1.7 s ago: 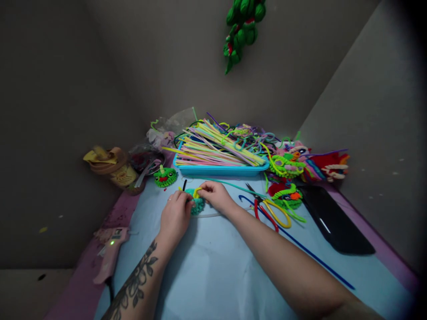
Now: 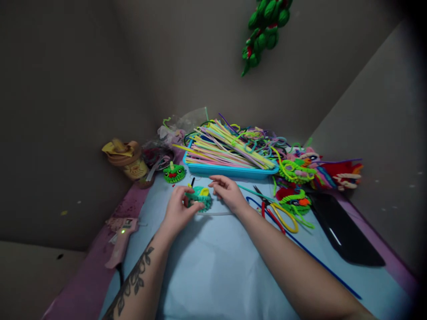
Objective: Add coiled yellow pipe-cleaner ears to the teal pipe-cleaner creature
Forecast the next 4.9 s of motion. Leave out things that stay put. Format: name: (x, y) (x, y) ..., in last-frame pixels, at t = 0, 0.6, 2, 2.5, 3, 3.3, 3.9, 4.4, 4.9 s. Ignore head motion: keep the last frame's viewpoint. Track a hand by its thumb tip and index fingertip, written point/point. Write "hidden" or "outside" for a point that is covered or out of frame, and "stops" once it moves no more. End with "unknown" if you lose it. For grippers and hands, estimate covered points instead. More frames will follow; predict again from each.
left hand: (199, 201)/(193, 194) (193, 213)/(184, 183) (189, 202)/(177, 180) (189, 203)/(176, 180) stops

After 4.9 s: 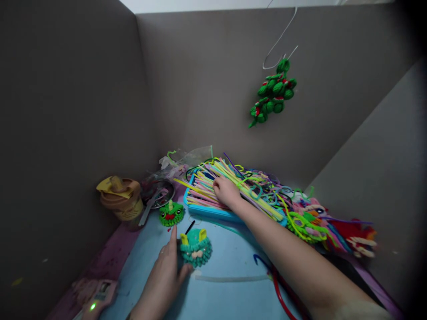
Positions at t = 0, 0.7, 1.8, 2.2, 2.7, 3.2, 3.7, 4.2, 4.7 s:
pink pipe cleaner: hidden (278, 215) outside (171, 310) (180, 273) (205, 258) outside (232, 286) (260, 295)
left hand: (186, 263)/(173, 228) (178, 266)/(173, 225) outside/(189, 313) outside outside/(218, 315) outside/(216, 307) outside outside outside
right hand: (215, 185)/(214, 187) (283, 212)/(288, 212) outside outside outside outside outside outside outside

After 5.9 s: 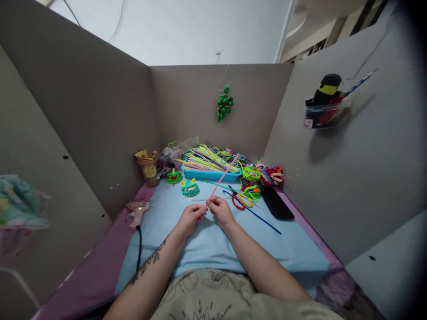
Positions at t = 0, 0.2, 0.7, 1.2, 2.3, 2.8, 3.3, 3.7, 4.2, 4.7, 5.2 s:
pink pipe cleaner: (222, 179) (220, 180) (225, 186) (231, 195) (232, 221) (231, 196) (220, 188) (206, 182) (205, 179) (188, 182) (184, 183)
left hand: (207, 208)/(207, 213) (207, 208)/(208, 211) (208, 210)/(207, 214) (206, 207)/(204, 210) (202, 203)/(201, 205) (206, 206)/(203, 210) (207, 208)/(204, 211) (206, 206)/(203, 209) (207, 207)/(205, 207) (207, 205)/(203, 208) (205, 204)/(201, 205)

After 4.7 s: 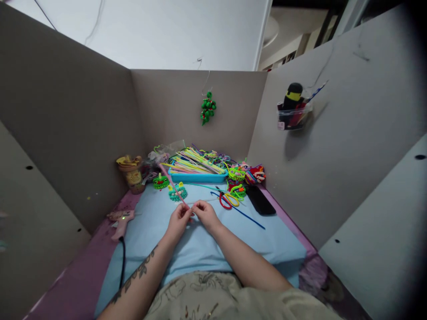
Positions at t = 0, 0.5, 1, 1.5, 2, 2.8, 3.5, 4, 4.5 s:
pink pipe cleaner: (174, 187) (170, 188) (189, 183) (193, 190) (207, 188) (206, 189) (204, 188) (213, 202) (216, 214)

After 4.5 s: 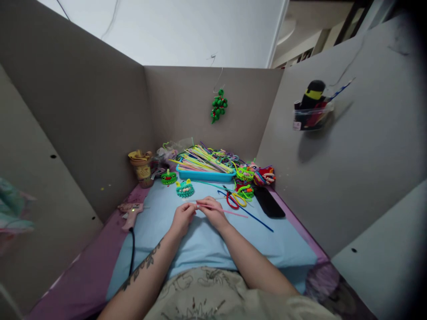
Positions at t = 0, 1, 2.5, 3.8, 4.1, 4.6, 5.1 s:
pink pipe cleaner: (223, 212) (202, 183) (193, 197) (204, 230) (207, 226) (210, 224) (203, 229)
left hand: (197, 205)/(197, 210) (203, 208)/(203, 211) (201, 210)/(204, 212) (188, 207)/(193, 202) (191, 203)/(192, 202) (195, 206)/(196, 211) (192, 205)/(194, 206)
right hand: (199, 207)/(196, 203) (202, 203)/(204, 205) (203, 207)/(199, 208) (192, 198)/(195, 203) (196, 198)/(196, 203) stops

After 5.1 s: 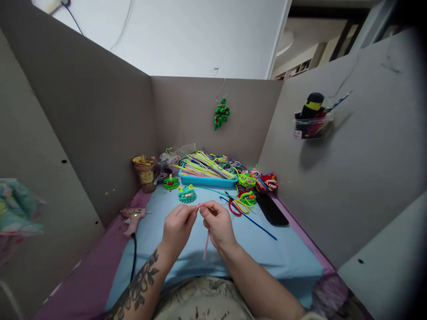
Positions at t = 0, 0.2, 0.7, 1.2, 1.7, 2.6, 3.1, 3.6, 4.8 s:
pink pipe cleaner: (207, 236) (207, 232) (214, 231) (219, 230) (215, 235) (213, 233) (211, 236) (212, 230) (213, 231)
left hand: (197, 211)/(199, 211) (197, 212)/(200, 210) (201, 211)/(198, 219) (211, 213)/(203, 219) (203, 214)/(200, 223) (203, 218)/(199, 224) (199, 218)/(200, 225) (203, 214)/(204, 222) (203, 212)/(205, 220)
right hand: (201, 207)/(201, 208) (202, 206)/(203, 209) (204, 209)/(202, 211) (210, 209)/(208, 210) (205, 210)/(204, 211) (204, 215)/(203, 215) (201, 212)/(201, 215) (205, 210)/(205, 214) (205, 208)/(205, 213)

